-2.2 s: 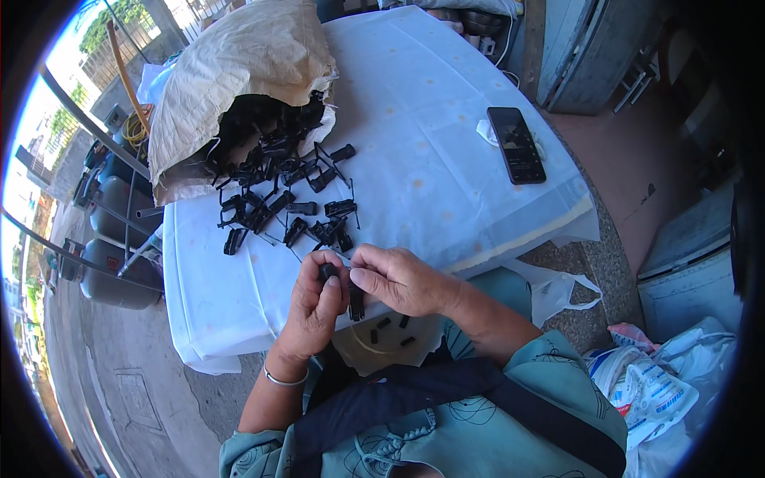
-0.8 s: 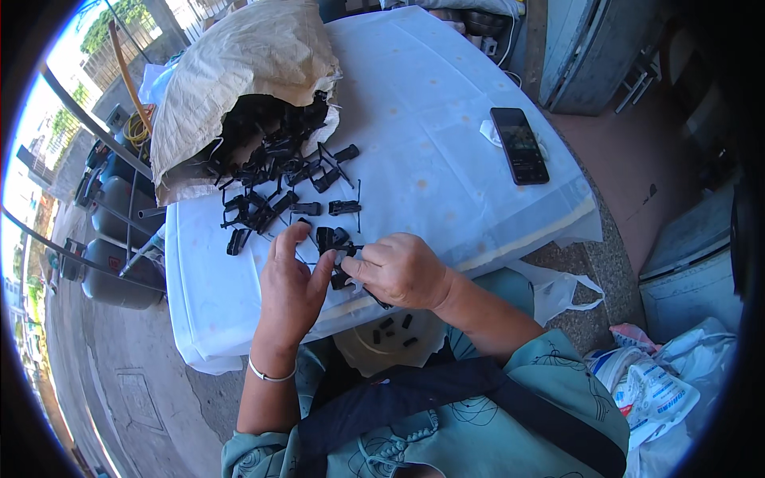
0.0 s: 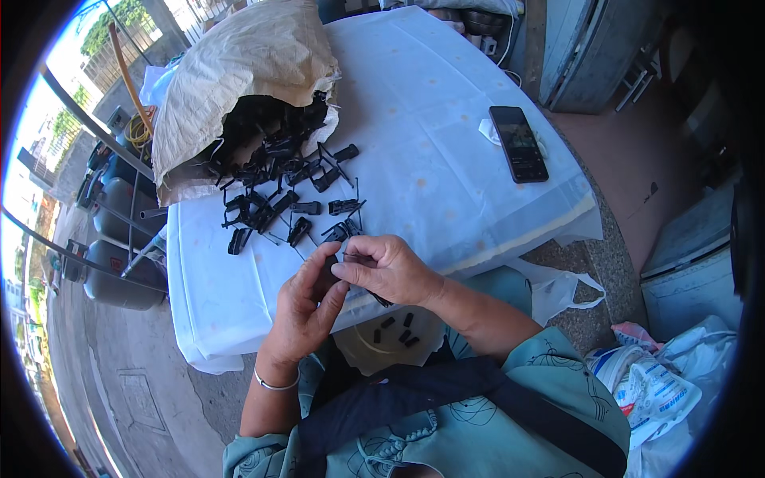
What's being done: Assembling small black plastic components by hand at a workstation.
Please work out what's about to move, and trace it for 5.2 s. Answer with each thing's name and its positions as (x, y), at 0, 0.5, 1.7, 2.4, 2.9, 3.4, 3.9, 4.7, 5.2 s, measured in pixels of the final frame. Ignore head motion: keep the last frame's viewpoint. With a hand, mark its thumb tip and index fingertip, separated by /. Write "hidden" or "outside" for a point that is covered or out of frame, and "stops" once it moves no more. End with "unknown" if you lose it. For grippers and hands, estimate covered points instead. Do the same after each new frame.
black plastic component: (330, 268) (340, 269) (336, 277) (350, 276) (349, 282) stops
black plastic component: (353, 228) (353, 228) (353, 228) (357, 228) (357, 255) (350, 255) (343, 256) (336, 267) (318, 258)
small metal trimming blade: (353, 257) (349, 258) hidden hidden (372, 256) (372, 261) (363, 260) (350, 258) (363, 272)
left hand: (343, 283)/(339, 245) (346, 277)/(347, 242) (346, 287)/(346, 272) (341, 286)/(337, 254) (346, 273)/(347, 241) (355, 279)/(347, 246) (347, 276)/(342, 238) (340, 276)/(343, 246) (322, 263)/(319, 238)
right hand: (339, 267)/(351, 272) (349, 267)/(361, 274) (352, 280)/(364, 283) (358, 244)/(367, 223) (360, 274)/(356, 249) (352, 267)/(361, 264) (357, 265)/(364, 271) (345, 264)/(345, 273) (357, 275)/(352, 264)

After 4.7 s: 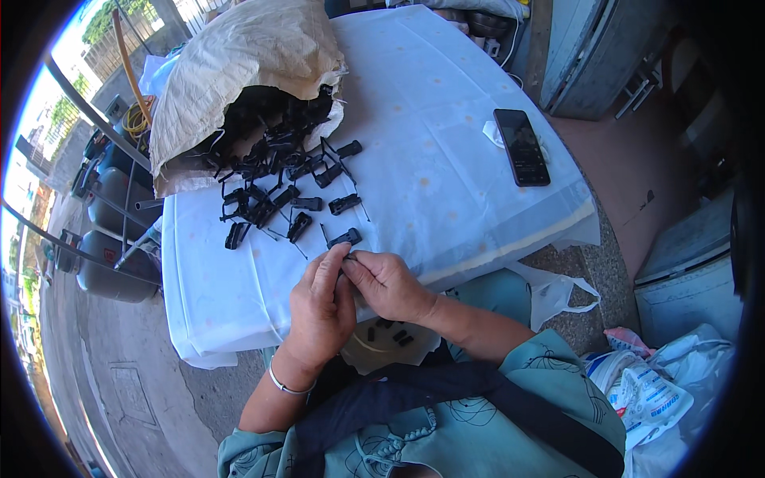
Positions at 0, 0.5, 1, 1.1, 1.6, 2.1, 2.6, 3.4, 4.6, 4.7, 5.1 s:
black plastic component: (343, 265) (323, 256) (331, 267) (334, 267) (344, 270) (359, 281) (371, 303) hidden hidden hidden hidden
black plastic component: (345, 239) (345, 239) (345, 239) (345, 239) (345, 239) (345, 239) (345, 239) (345, 239) (359, 267) (356, 272) (332, 258)
small metal trimming blade: (351, 256) (365, 270) (354, 266) (355, 265) (358, 258) (435, 205) (485, 170) (524, 173) (395, 251) (381, 257) hidden
left hand: (341, 274)/(346, 243) (323, 260)/(320, 235) (341, 275)/(343, 255) (345, 275)/(344, 259) (341, 275)/(341, 254) (349, 289)/(355, 270) (359, 312)/(370, 289) (340, 256)/(343, 230) (313, 248)/(322, 246) (330, 258)/(340, 253) (330, 258)/(327, 244)
right hand: (347, 262)/(346, 271) (359, 274)/(354, 262) (356, 272)/(367, 271) (357, 269)/(369, 271) (368, 258)/(375, 258) (509, 165)/(517, 152) (484, 178)/(486, 164) (524, 179)/(534, 167) (375, 264)/(365, 247) (369, 268)/(359, 249) (514, 173)/(519, 164)

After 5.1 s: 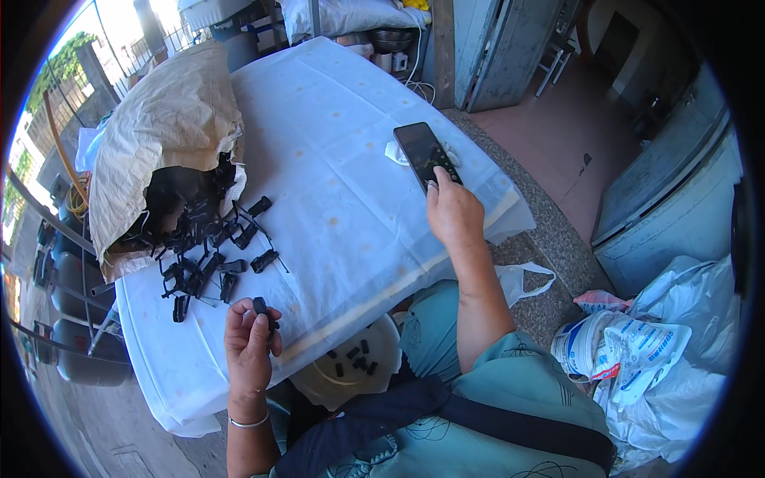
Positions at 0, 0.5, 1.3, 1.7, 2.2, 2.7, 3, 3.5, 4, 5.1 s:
right hand: (423, 188)/(428, 176) (391, 200)/(393, 185) (424, 186)/(431, 167) (430, 191)/(435, 172) (463, 177)/(460, 170) (434, 179)/(436, 169) (442, 184)/(442, 171) (435, 185)/(435, 174) (444, 182)/(444, 173) (444, 193)/(441, 178)

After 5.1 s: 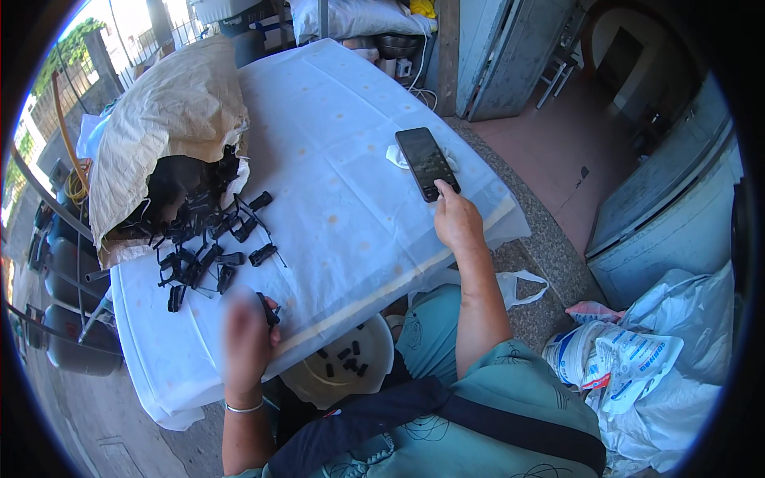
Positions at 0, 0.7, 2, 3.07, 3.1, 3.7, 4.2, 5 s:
black plastic component: (269, 311) (265, 310) (270, 302) (284, 307) (284, 306) (285, 307) (283, 315) (270, 317)
small metal trimming blade: hidden hidden (283, 337) hidden hidden (296, 301) (303, 304) (282, 313)
left hand: (259, 312)/(252, 301) (260, 312)/(254, 302) (269, 306)/(265, 292) (293, 320)/(282, 300) (294, 319)/(283, 299) (293, 315)/(278, 296) (283, 321)/(287, 295) (281, 325)/(279, 310)
right hand: (442, 197)/(439, 183) (434, 193)/(433, 177) (282, 336)/(283, 323) (293, 311)/(304, 312) (293, 312)/(304, 313) (295, 303)/(302, 304) (296, 314)/(287, 303) (284, 319)/(296, 324)

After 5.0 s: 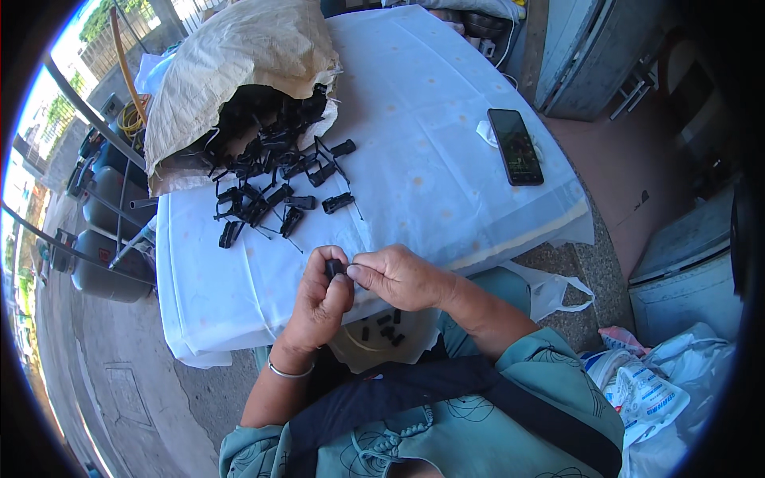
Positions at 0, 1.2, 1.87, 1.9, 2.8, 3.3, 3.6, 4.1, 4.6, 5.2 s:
black plastic component: (335, 269) (355, 296) hidden hidden hidden hidden hidden hidden hidden hidden
black plastic component: (338, 203) (338, 203) (357, 219) (356, 223) (341, 243) (344, 244) (346, 240) (347, 243) (353, 242) (334, 243)
small metal trimming blade: (349, 266) (450, 198) (425, 221) (417, 227) (518, 175) (436, 223) (359, 266) hidden hidden hidden
left hand: (344, 279)/(345, 263) (360, 307)/(361, 281) (343, 229)/(342, 211) (346, 234)/(343, 218) (342, 245)/(330, 223) (342, 246)/(333, 235) (339, 250)/(335, 232) (349, 259)/(343, 239) (358, 257)/(354, 239) (345, 250)/(332, 230)
right hand: (351, 273)/(361, 281) (450, 204)/(452, 195) (422, 221)/(420, 201) (411, 228)/(408, 207) (516, 180)/(517, 171) (416, 211)/(409, 194) (350, 271)/(367, 257) (355, 248)/(366, 249) (362, 246)/(375, 257) (367, 252)/(370, 246)

